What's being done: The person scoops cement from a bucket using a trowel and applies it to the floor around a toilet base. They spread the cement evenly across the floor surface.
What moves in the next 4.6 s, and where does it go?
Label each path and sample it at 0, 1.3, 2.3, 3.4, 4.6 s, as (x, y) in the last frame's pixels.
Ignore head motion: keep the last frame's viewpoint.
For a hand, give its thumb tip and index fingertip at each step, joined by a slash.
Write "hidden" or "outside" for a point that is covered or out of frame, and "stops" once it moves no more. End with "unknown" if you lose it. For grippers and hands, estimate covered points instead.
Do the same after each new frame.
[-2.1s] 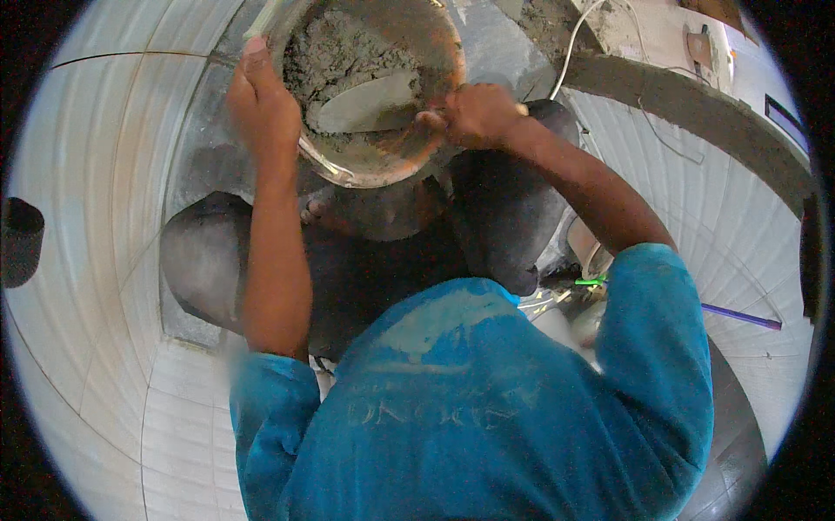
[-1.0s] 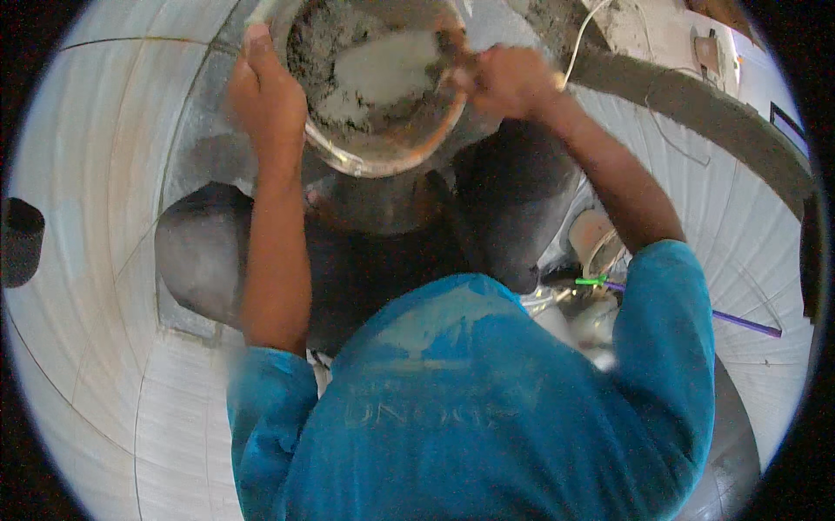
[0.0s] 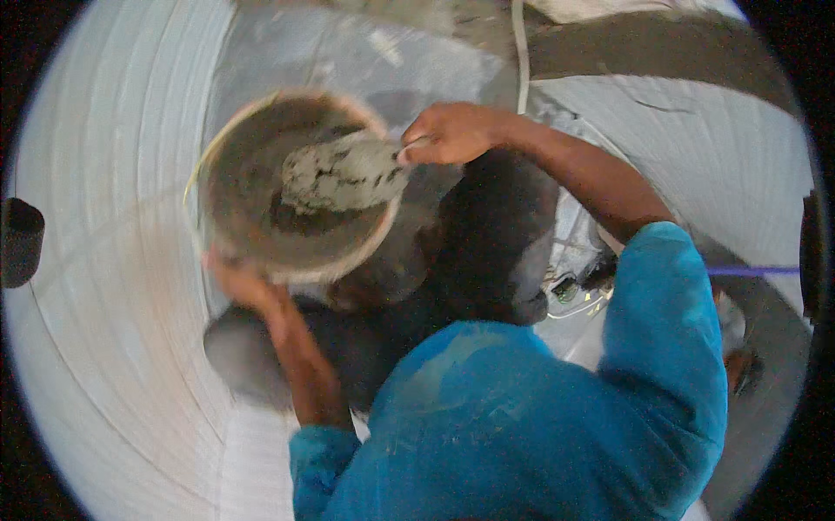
cement trowel with wooden handle: (359, 171) (480, 54) (469, 64) (373, 22) (373, 182)
orange cement bucket with yellow handle: (300, 186) (278, 222) (280, 223) (279, 227) (322, 202)
left hand: (223, 251)/(229, 234) (217, 287)/(223, 273) (211, 292)/(224, 269) (204, 297)/(222, 277) (226, 186)/(233, 175)
right hand: (409, 157)/(418, 156) (472, 67)/(474, 73) (472, 74)/(466, 82) (362, 48)/(372, 50) (400, 204)/(398, 186)

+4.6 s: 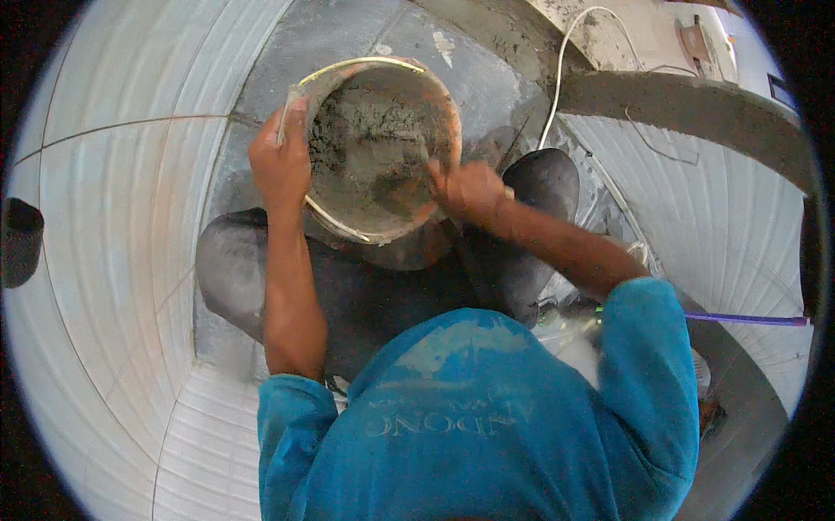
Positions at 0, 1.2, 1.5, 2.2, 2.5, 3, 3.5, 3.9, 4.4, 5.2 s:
cement trowel with wooden handle: (415, 154) (438, 129) (394, 169) (418, 131) (390, 158) (422, 122) (405, 147) (433, 108) (398, 165) (530, 71)
orange cement bucket with yellow handle: (378, 150) (382, 145) (380, 151) (375, 152) (379, 152) (379, 154) (383, 151) (382, 148) (384, 147) (334, 164)
left hand: (298, 105)/(299, 102) (314, 91)/(316, 92) (312, 94)/(315, 92) (314, 93)/(315, 94) (315, 93)/(317, 94) (317, 95)/(319, 91) (325, 95)/(329, 91) (323, 94)/(325, 92) (318, 88)/(322, 85) (240, 161)/(231, 158)
right hand: (435, 179)/(435, 164) (446, 149)/(454, 135) (436, 191)/(443, 184) (444, 156)/(467, 149) (434, 174)/(448, 164) (457, 148)/(482, 135) (449, 169)/(461, 156) (468, 136)/(489, 127) (433, 176)/(445, 167) (561, 102)/(560, 106)

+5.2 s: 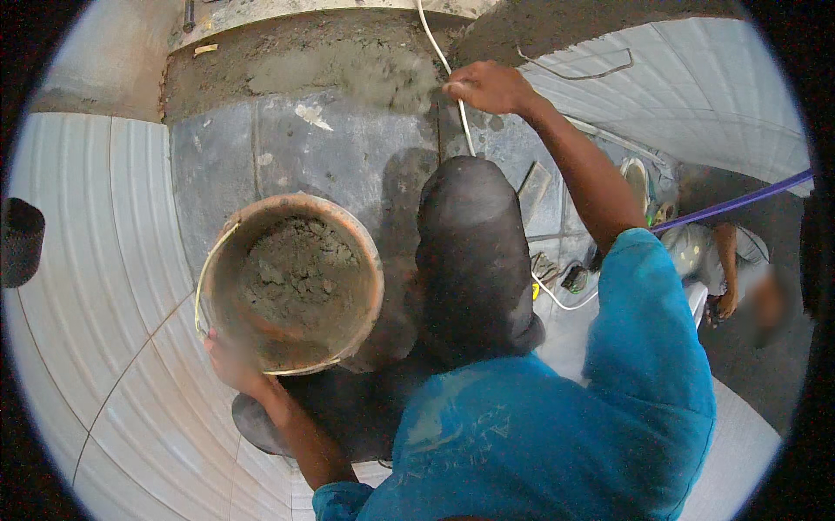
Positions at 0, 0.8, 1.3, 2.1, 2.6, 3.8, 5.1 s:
cement trowel with wooden handle: (398, 81) (429, 82) (361, 77) (416, 76) (293, 81) (322, 109) (410, 73)
orange cement bucket with yellow handle: (294, 284) (281, 306) stops
left hand: (218, 335)/(213, 331) (212, 358)/(217, 344) (215, 353)/(217, 343) (211, 355)/(217, 343) (214, 358)/(218, 341) (215, 350)/(218, 339) (212, 357)/(217, 344)
right hand: (449, 91)/(455, 91) (418, 102)/(427, 104) (358, 99)/(358, 107) (408, 88)/(402, 99) (285, 102)/(295, 114) (333, 126)/(335, 130) (394, 94)/(404, 97)

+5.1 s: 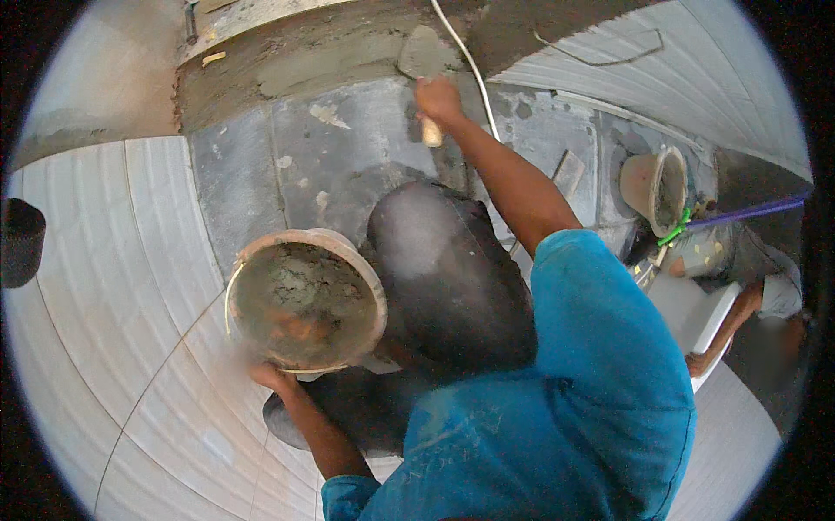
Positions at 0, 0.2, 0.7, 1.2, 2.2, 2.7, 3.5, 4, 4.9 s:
cement trowel with wooden handle: (427, 63) (346, 70) (273, 103) (394, 62) (289, 66) (437, 55) (275, 90) (292, 94) (387, 125)
left hand: (242, 352)/(248, 339) (242, 352)/(248, 337) (241, 349)/(250, 335) (252, 348)/(250, 335) (269, 394)/(269, 384) (262, 390)/(261, 380) (274, 412)/(274, 397) (258, 398)/(257, 386) (247, 347)/(265, 334)
right hand: (412, 87)/(423, 88) (341, 99)/(355, 98) (287, 137)/(291, 129) (404, 95)/(407, 90) (295, 93)/(300, 86) (432, 74)/(438, 69) (274, 118)/(291, 116) (308, 124)/(318, 114) (461, 169)/(461, 148)

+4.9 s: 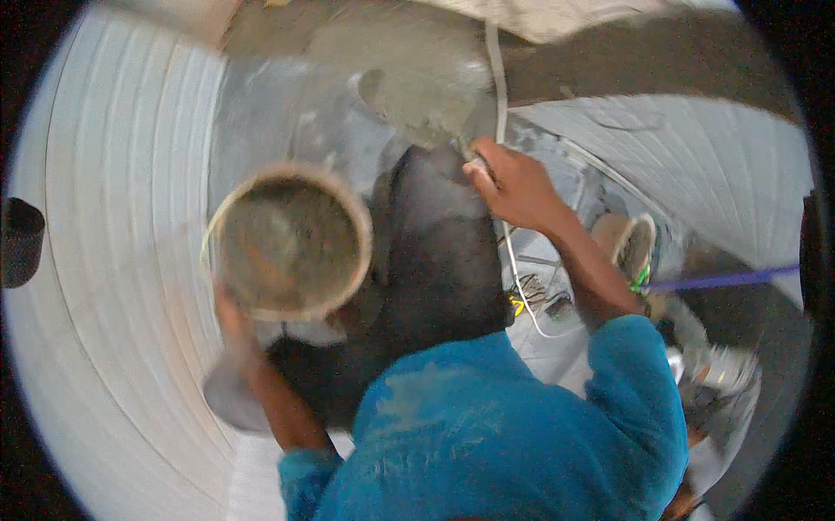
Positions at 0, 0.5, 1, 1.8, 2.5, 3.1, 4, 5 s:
cement trowel with wooden handle: (424, 115) (357, 230) (369, 224) (462, 81) (465, 80) (463, 80) (337, 62) (432, 68)
orange cement bucket with yellow handle: (290, 242) (313, 221) (314, 209) (313, 208) (313, 208) (310, 208) (308, 215) (304, 230)
left hand: (216, 278)/(234, 272) (233, 205)/(243, 210) (230, 195)/(239, 197) (209, 212)/(227, 215) (211, 218)/(232, 225) (214, 223)/(234, 226) (218, 239)/(238, 240) (218, 276)/(234, 264)
right hand: (472, 170)/(475, 154) (397, 249)/(393, 230) (432, 228)/(440, 234) (461, 97)/(466, 104) (449, 92)/(446, 102) (443, 94)/(445, 100) (335, 99)/(344, 92) (395, 88)/(404, 89)

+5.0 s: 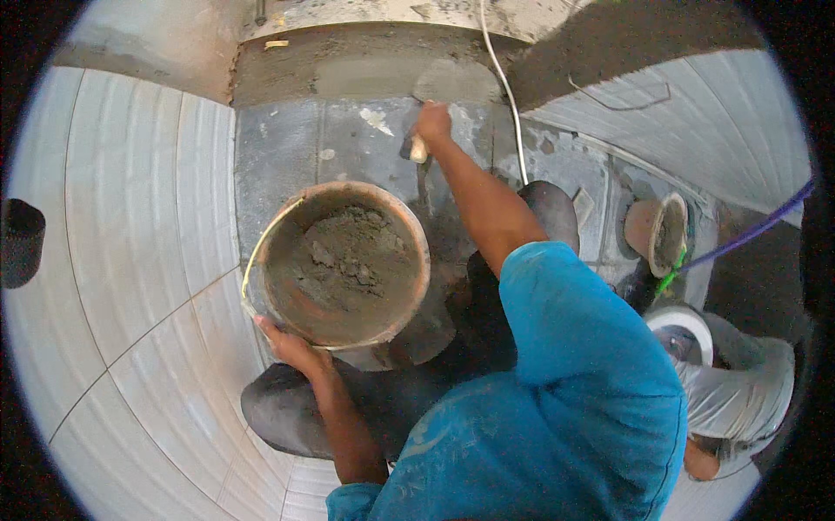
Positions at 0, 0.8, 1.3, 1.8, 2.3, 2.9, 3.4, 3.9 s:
cement trowel with wooden handle: (438, 89) (365, 96) (324, 88) (338, 113) (379, 242) (391, 246) (357, 286) (385, 263)
orange cement bucket with yellow handle: (341, 266) (344, 285) (346, 289) (338, 271) (337, 260) (344, 259) (356, 262) (353, 262)
left hand: (257, 321)/(272, 309) (275, 356)/(298, 333) (277, 362)/(301, 341) (263, 325)/(281, 313) (256, 272)/(272, 274) (265, 254)/(278, 256) (275, 245)/(281, 254) (262, 258)/(272, 259)
right hand: (407, 114)/(416, 113) (362, 104)/(363, 112) (315, 106)/(325, 110) (387, 148)/(382, 129) (426, 250)/(413, 234) (438, 265)/(437, 247) (401, 290)/(395, 274) (423, 271)/(417, 252)

